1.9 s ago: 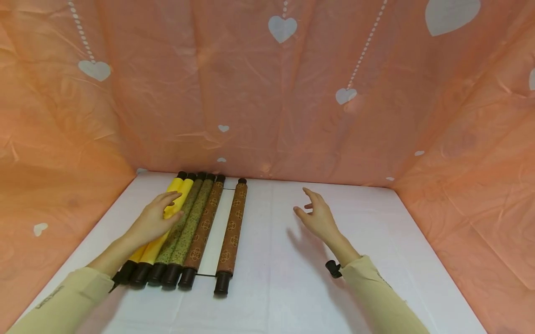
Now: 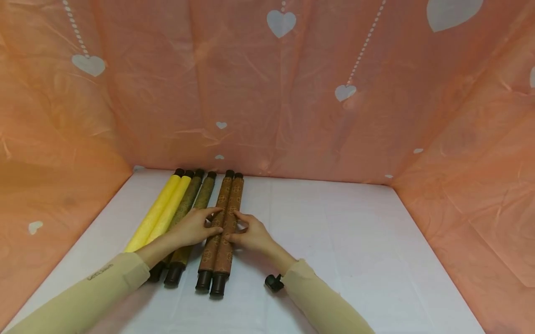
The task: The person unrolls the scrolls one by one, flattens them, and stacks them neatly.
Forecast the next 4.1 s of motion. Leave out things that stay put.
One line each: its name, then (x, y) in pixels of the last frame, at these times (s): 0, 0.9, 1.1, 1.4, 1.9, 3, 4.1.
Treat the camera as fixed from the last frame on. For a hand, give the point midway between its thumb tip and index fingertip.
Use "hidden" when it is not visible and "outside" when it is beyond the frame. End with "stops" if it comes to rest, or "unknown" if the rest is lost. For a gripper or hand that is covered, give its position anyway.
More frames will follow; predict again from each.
brown patterned scroll: (224, 229) (265, 240) (274, 239) (276, 241) (275, 241) (277, 243) (280, 243)
left hand: (219, 219) (256, 230) (266, 231) (269, 234) (267, 236) (264, 236) (259, 237)
right hand: (227, 224) (268, 233) (278, 234) (280, 236) (279, 236) (285, 234) (298, 233)

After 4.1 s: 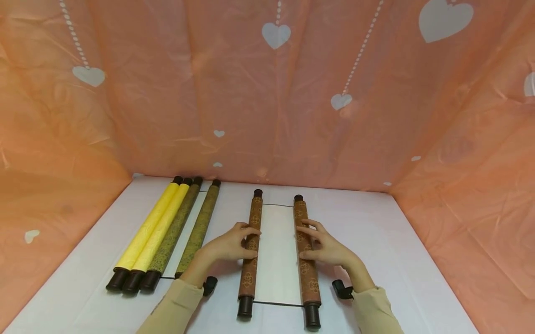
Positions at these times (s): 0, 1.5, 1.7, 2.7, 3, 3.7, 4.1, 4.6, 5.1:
left hand: (256, 244) (237, 245) (234, 245) (228, 249) (225, 248) (218, 250) (215, 250) (211, 249) (210, 248)
right hand: (295, 241) (316, 245) (319, 246) (329, 248) (331, 250) (339, 250) (338, 254) (346, 256) (356, 252)

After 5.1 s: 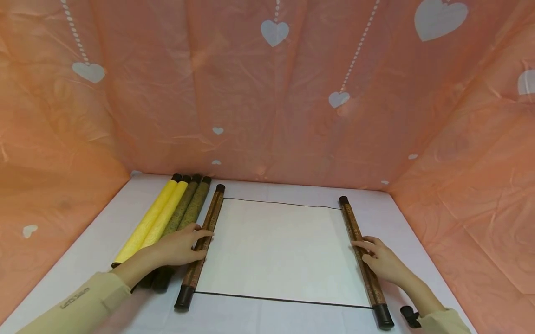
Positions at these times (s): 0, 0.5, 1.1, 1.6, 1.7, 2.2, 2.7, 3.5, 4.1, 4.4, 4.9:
brown patterned scroll: (283, 249) (283, 249) (283, 248) (284, 248) (286, 247) (290, 239) (289, 230) stops
left hand: (208, 245) (208, 246) (205, 244) (205, 242) (204, 239) (205, 229) (209, 220) (210, 223) (197, 216) (181, 214) (166, 224)
right hand: (353, 250) (357, 253) (362, 254) (365, 255) (367, 253) (370, 242) (366, 233) (362, 236) (323, 215) (273, 209) (214, 218)

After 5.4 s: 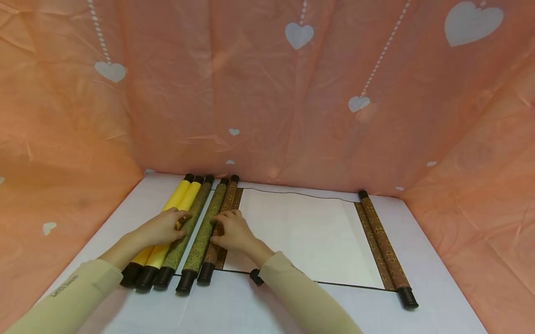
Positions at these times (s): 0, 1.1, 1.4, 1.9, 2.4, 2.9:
green patterned scroll: (196, 230) (193, 229) (194, 225) (199, 210) (225, 200) (272, 208)
left hand: (187, 226) (190, 222) (188, 219) (189, 204) (212, 204) (259, 215)
right hand: (207, 229) (199, 226) (202, 223) (206, 209) (233, 203) (274, 211)

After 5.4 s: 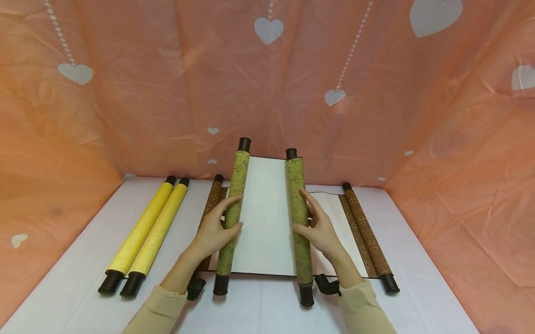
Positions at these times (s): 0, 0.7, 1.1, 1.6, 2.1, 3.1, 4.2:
left hand: (239, 210) (231, 209) (229, 209) (227, 210) (227, 210) (225, 209) (220, 211)
right hand: (294, 207) (296, 207) (301, 206) (306, 207) (300, 208) (310, 205) (320, 204)

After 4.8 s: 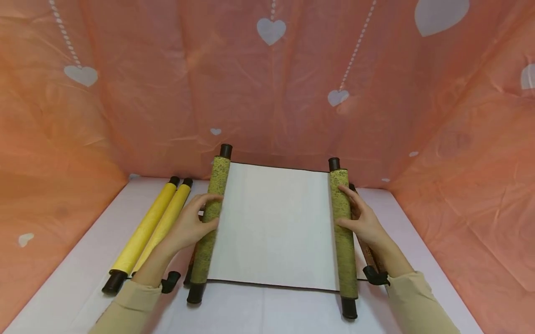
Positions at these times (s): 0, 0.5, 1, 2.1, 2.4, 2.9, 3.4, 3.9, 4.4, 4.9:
green patterned scroll: (277, 225) (279, 224) (282, 226) (285, 230) (287, 231) (287, 235) (286, 236) (285, 235) (284, 234) (279, 234)
left hand: (217, 208) (218, 207) (216, 207) (215, 205) (217, 205) (217, 207) (217, 208) (219, 210) (212, 208) (203, 210)
right hand: (333, 202) (336, 201) (343, 200) (347, 196) (348, 195) (351, 194) (349, 195) (346, 199) (347, 200) (349, 203)

